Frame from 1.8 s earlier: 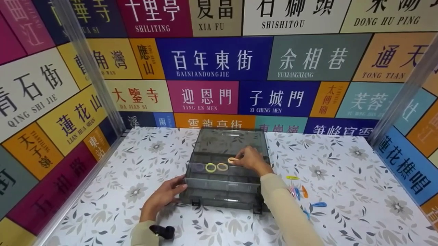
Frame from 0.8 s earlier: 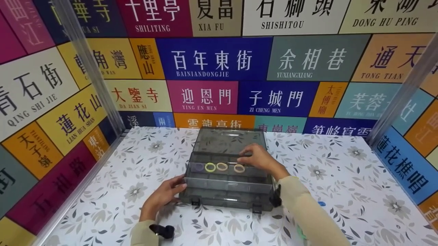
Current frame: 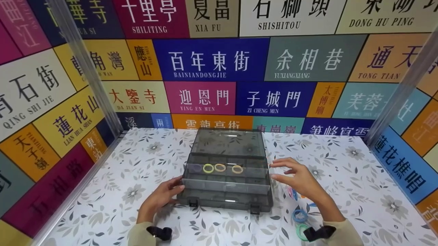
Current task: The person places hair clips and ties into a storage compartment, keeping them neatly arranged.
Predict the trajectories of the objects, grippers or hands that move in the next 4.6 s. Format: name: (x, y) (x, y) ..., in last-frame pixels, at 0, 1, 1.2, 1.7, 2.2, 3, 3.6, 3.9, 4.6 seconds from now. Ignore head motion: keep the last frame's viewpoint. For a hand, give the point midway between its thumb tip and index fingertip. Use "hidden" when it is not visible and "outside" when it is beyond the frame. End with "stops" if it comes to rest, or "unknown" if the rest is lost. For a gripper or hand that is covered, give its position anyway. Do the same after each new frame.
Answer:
blue hair tie: (300, 215) (300, 215) (300, 215) (304, 218) (301, 208) (294, 205) (293, 209) (291, 200) (260, 167)
right hand: (275, 167) (301, 203) (303, 205) (303, 209) (302, 203) (297, 201) (297, 206) (294, 197) (266, 166)

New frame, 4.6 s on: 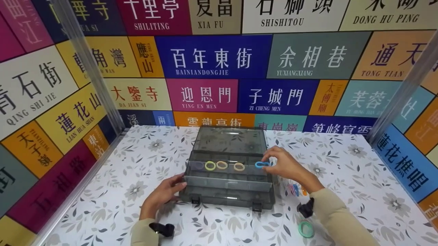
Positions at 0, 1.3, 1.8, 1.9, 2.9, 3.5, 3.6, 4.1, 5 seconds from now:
blue hair tie: (262, 164) (248, 162) (247, 164) stops
right hand: (268, 164) (255, 160) (254, 161) (253, 161) (260, 162) (280, 189) (285, 196) (305, 217) (307, 224)

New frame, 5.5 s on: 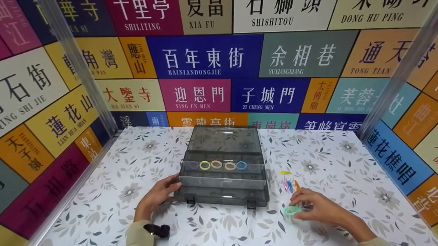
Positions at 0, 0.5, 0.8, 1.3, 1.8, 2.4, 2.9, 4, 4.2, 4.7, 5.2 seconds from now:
mint green hair tie: (293, 210) (280, 179) (269, 166) (256, 156) (254, 157) (254, 167) stops
right hand: (296, 207) (282, 178) (271, 165) (261, 156) (258, 156) (269, 155) (283, 164) (288, 169) stops

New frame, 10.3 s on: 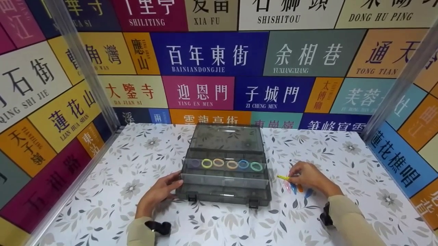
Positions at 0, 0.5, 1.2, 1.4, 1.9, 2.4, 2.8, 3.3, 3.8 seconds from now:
yellow hair clip: (283, 178) (274, 166) (253, 157) (244, 157) (221, 160) (201, 161) (191, 165) (191, 170) (192, 172)
right hand: (293, 176) (284, 165) (262, 155) (254, 155) (232, 158) (212, 160) (201, 163) (202, 167) (202, 169)

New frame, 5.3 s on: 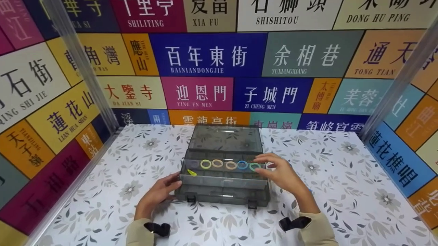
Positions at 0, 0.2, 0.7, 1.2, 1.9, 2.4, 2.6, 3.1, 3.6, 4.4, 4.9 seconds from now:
orange hair clip: (298, 186) (298, 186) (298, 186) (298, 185) (300, 183) (299, 182) (298, 182) (298, 182) (294, 175) (271, 166) (249, 174)
right hand: (259, 162) (271, 161) (295, 165) (301, 179) (304, 181) (304, 182) (305, 183) (305, 182) (301, 174) (277, 165) (254, 172)

